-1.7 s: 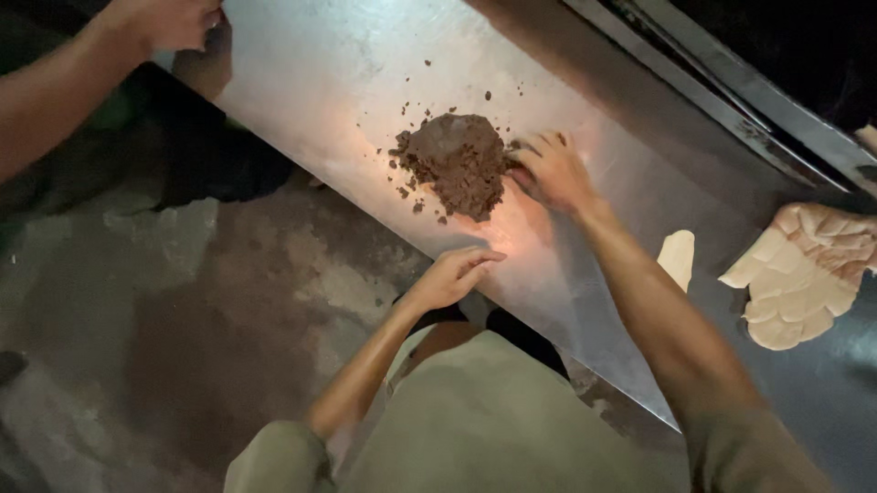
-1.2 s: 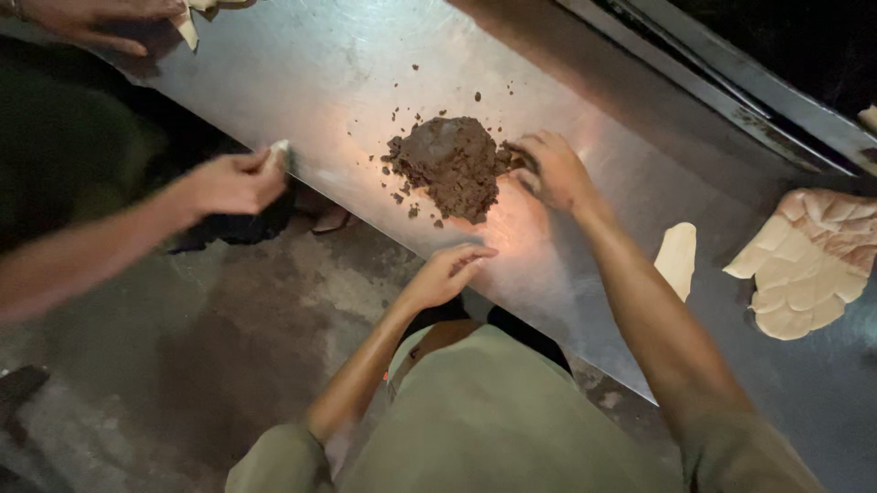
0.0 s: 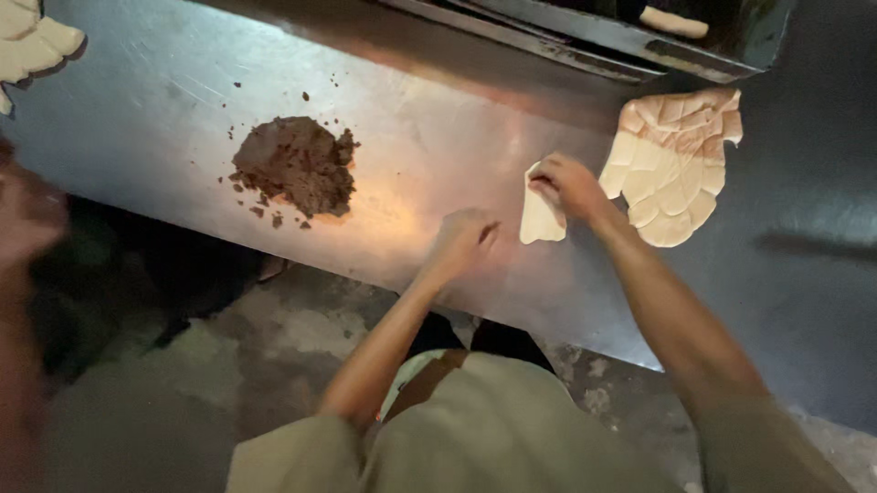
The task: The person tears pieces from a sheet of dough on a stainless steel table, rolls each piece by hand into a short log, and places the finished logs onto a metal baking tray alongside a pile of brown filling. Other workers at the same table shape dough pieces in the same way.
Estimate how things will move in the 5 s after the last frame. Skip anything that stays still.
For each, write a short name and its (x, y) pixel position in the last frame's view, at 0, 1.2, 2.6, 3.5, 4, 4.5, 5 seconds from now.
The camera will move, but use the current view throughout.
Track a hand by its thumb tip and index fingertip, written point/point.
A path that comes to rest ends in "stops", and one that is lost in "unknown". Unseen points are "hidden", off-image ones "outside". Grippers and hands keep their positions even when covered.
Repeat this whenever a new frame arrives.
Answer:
pale dough piece: (541, 210) (547, 212) (541, 230) (539, 197) (548, 200) (534, 230) (550, 214)
left hand: (492, 231)/(495, 222) (522, 195)/(524, 185) (521, 237)/(528, 222) (483, 211)/(481, 182) (375, 267)/(383, 250) (375, 250)/(384, 238) (408, 242)/(418, 235)
right hand: (532, 186)/(532, 174) (543, 206)/(536, 190) (543, 228)/(541, 217) (548, 138)/(547, 105) (536, 156)/(574, 126) (541, 172)/(563, 174) (556, 171)/(580, 171)

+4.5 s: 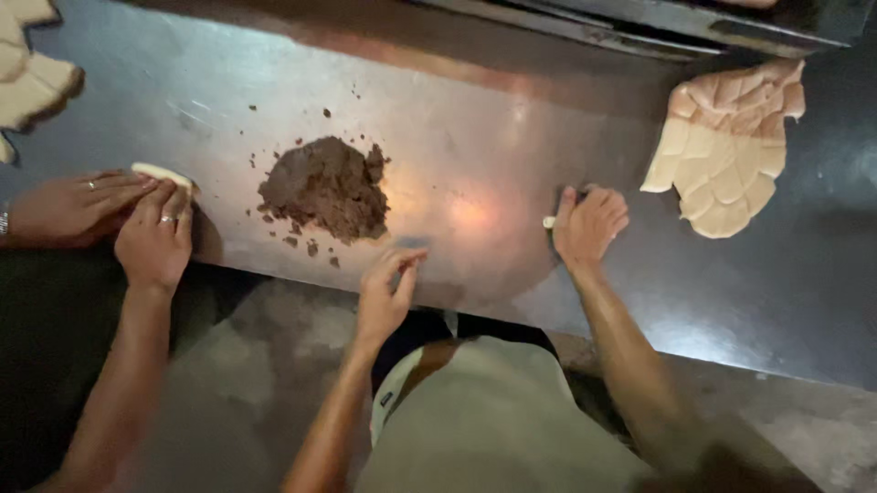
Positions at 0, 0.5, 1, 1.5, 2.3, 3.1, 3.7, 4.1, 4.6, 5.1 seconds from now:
pale dough piece: (573, 223) (588, 203) (552, 267) (552, 245) hidden outside outside stops
pale dough piece: hidden hidden hidden hidden hidden hidden hidden hidden (757, 216) (686, 209)
left hand: (411, 265)/(419, 251) (444, 251)/(454, 243) (520, 283)/(523, 240) (528, 259)/(533, 230) (478, 228)/(476, 210) (473, 244)/(471, 225) (475, 245)/(473, 226) (468, 243)/(467, 227) (469, 231)/(469, 219) (637, 231)/(636, 201)
right hand: (576, 158)/(599, 159) (592, 156)/(617, 154) (560, 300)/(593, 266) (557, 269)/(570, 234) outside (608, 11)/outside outside (759, 247)/(763, 253) (760, 205)/(773, 195) (704, 211)/(704, 196)

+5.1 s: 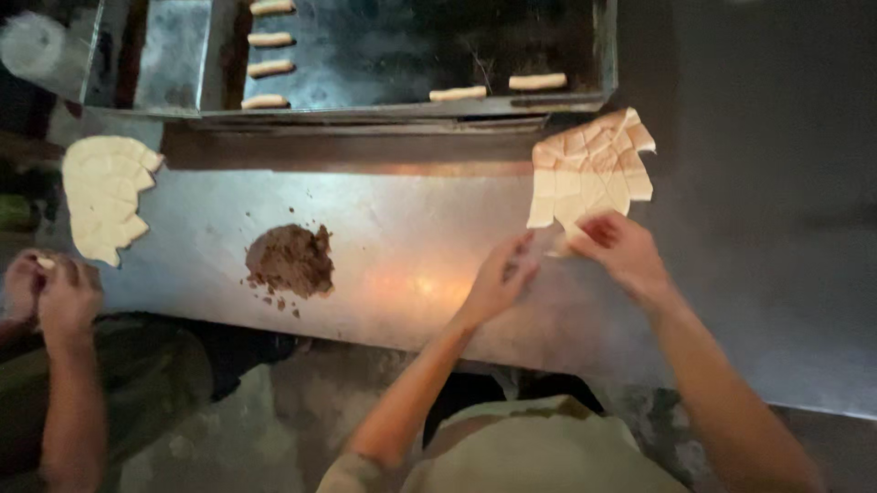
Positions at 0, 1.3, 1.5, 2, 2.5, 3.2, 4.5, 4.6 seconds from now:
pale dough piece: (567, 242) (430, 230) (433, 234) (416, 227) (428, 239) (460, 235) (415, 303) (415, 313)
left hand: (528, 267)/(525, 243) (435, 237)/(438, 223) (440, 245)/(436, 226) (425, 238)/(423, 224) (444, 252)/(448, 241) (444, 208)/(465, 237) (419, 262)/(438, 276) (422, 268)/(438, 282)
right hand: (579, 241)/(582, 230) (461, 228)/(463, 219) (457, 237)/(458, 225) (450, 220)/(452, 223) (452, 214)/(462, 234) (506, 178)/(491, 205) (439, 305)/(430, 293) (445, 324)/(438, 309)

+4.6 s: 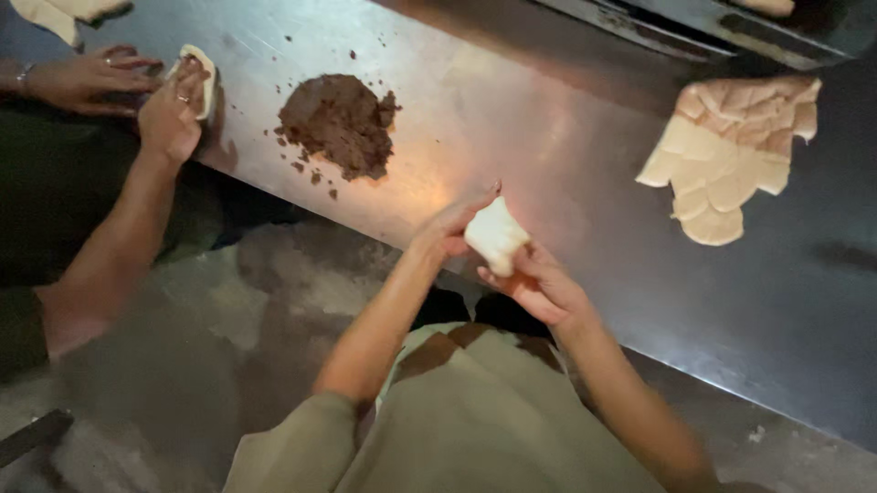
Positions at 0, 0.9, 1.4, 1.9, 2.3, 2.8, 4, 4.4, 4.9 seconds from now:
pale dough piece: (496, 236) (565, 180) (561, 173) (561, 185) stops
small lump of brown filling: hidden hidden hidden hidden (397, 120) (457, 98) (564, 164) (566, 162) (551, 145)
left hand: (497, 178)/(509, 201) (551, 213)/(560, 197) (565, 261)/(552, 213) (565, 257)/(560, 215) (398, 244)/(405, 234) (394, 228)/(405, 216) (560, 172)/(563, 154) (558, 170)/(562, 155) (559, 175)/(570, 163)
right hand: (521, 255)/(506, 233) (527, 262)/(552, 223) (515, 193)/(536, 145) (527, 132)/(531, 123) (400, 132)/(390, 112) (466, 87)/(458, 92) (571, 173)/(571, 156) (575, 168)/(577, 159) (544, 117)/(543, 111)

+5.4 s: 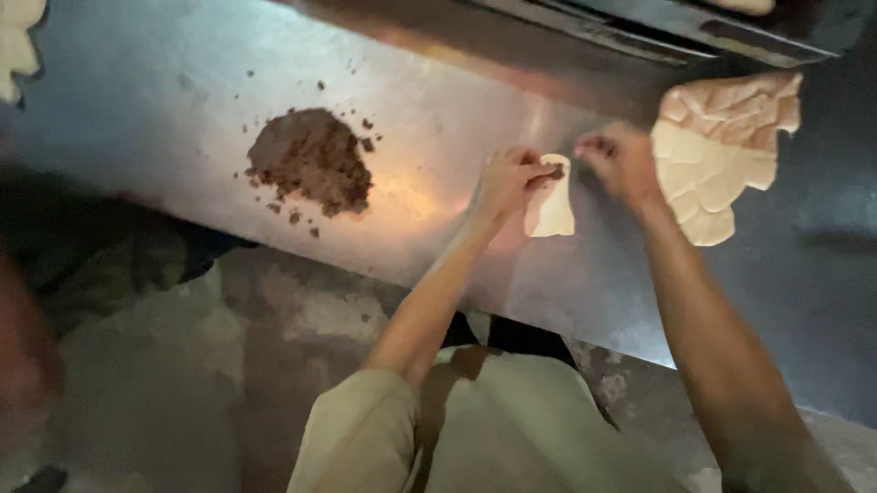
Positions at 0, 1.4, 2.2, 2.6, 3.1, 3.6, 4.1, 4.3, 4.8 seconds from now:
pale dough piece: (551, 200) (551, 206) (547, 196) (547, 203) (544, 214) (543, 223) (544, 239) (550, 213) (561, 213)
left hand: (550, 179)/(552, 168) (531, 194)/(540, 182) (523, 222)/(540, 195) (525, 234)/(541, 207) (526, 242)/(538, 219) (525, 246)/(533, 229) (528, 245)/(534, 228) (529, 227)/(540, 207) (406, 265)/(409, 249)
right hand: (577, 148)/(578, 138) (553, 194)/(548, 180) (552, 221)/(547, 199) (553, 232)/(548, 213) (551, 239)/(547, 224) (554, 240)/(551, 231) (546, 246)/(548, 225) (561, 225)/(559, 200) (560, 157)/(590, 140)

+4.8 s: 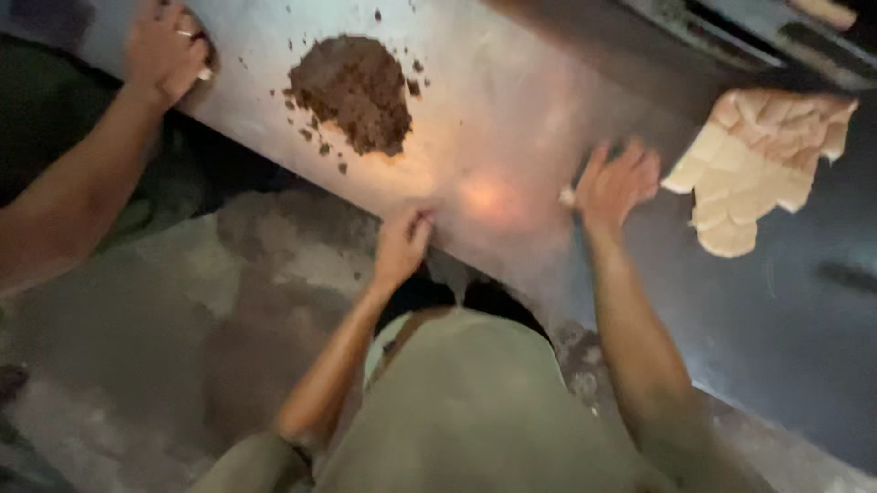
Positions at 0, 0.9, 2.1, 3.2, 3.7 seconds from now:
pale dough piece: (589, 200) (592, 178) (586, 205) (584, 214) (567, 239)
left hand: (428, 221)/(434, 205) (441, 217)/(456, 208) (451, 206)/(465, 201) (439, 218)/(452, 213) (494, 230)/(515, 212)
right hand: (601, 143)/(634, 132) (619, 136)/(620, 155) (610, 156)/(644, 160) (619, 160)/(650, 172) (560, 255)/(600, 261)

